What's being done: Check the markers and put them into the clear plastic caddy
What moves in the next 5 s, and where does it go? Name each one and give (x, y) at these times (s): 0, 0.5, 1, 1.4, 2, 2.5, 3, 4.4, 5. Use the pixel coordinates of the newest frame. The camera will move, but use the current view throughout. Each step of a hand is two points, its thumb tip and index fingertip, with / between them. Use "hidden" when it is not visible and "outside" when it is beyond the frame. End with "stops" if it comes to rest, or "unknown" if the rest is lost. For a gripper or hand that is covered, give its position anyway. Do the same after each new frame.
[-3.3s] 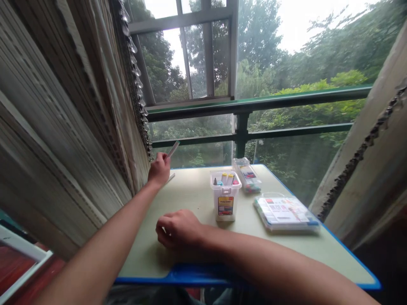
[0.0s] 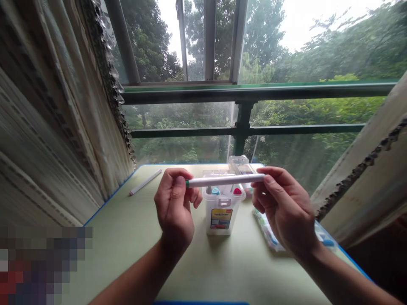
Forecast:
white marker with green ends: (226, 180) (231, 180) (231, 178) (230, 180) (231, 179) (235, 182) stops
left hand: (186, 173)/(192, 180) (193, 173)/(196, 184) (193, 175)/(196, 180) (191, 175)/(195, 180) (195, 180)/(198, 177) (198, 178)/(198, 180) (200, 177)/(197, 181) (196, 181)/(197, 182) (198, 182)/(199, 183)
right hand: (266, 175)/(260, 173) (270, 177)/(267, 172) (271, 175)/(263, 171) (273, 176)/(263, 174) (279, 174)/(265, 175) (279, 176)/(266, 178) (278, 180)/(265, 181) (273, 176)/(263, 178) (274, 177)/(265, 175)

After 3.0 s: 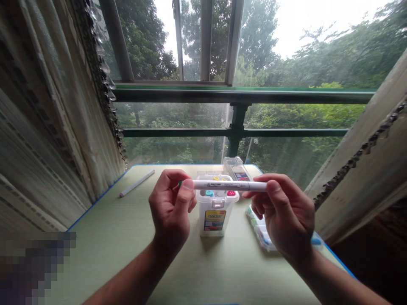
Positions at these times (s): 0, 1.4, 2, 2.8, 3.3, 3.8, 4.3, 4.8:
white marker with green ends: (228, 186) (225, 184) (226, 183) (226, 182) (228, 184) (233, 188) (236, 199) (240, 202)
left hand: (193, 179)/(189, 182) (189, 183)/(190, 184) (190, 184)/(192, 185) (190, 185)/(192, 184) (204, 194)/(200, 182) (218, 206)/(212, 194) (234, 218)/(230, 202) (239, 222)/(240, 208)
right hand: (270, 181)/(257, 183) (265, 178)/(255, 180) (266, 178)/(257, 176) (263, 179)/(259, 173) (262, 174)/(255, 175) (248, 184)/(240, 177) (238, 191)/(232, 180) (239, 191)/(235, 185)

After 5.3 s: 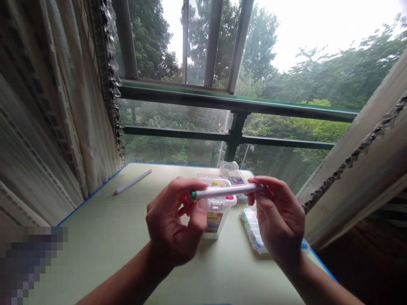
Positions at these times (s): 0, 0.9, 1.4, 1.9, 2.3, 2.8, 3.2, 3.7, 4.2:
white marker with green ends: (226, 191) (197, 164) (179, 171) (188, 154) (197, 150) (206, 153) (207, 153) (208, 152) (213, 150)
left hand: (203, 202)/(208, 189) (180, 163)/(182, 156) (176, 166)/(179, 168) (178, 162)/(178, 168) (177, 159)/(179, 169) (183, 162)/(186, 160) (184, 165)/(185, 163) (188, 169)/(188, 165) (200, 175)/(195, 167)
right hand: (259, 191)/(257, 182) (216, 177)/(224, 162) (184, 182)/(179, 176) (201, 145)/(201, 137) (217, 129)/(221, 135) (228, 146)/(227, 143) (228, 148)/(228, 142) (230, 146)/(226, 136) (233, 130)/(232, 127)

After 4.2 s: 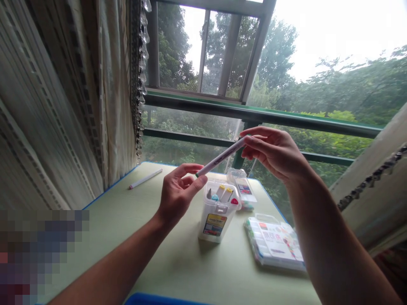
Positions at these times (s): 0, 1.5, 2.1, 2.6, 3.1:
white marker with green ends: (223, 156) (224, 173) (222, 175) (217, 191) (215, 201)
left hand: (208, 177)/(204, 170) (209, 186)/(209, 184) (209, 186)/(209, 183) stops
right hand: (242, 139)/(242, 136) (233, 147)/(233, 141) (228, 156)/(230, 149) (221, 187)/(224, 176) (219, 194)/(220, 188)

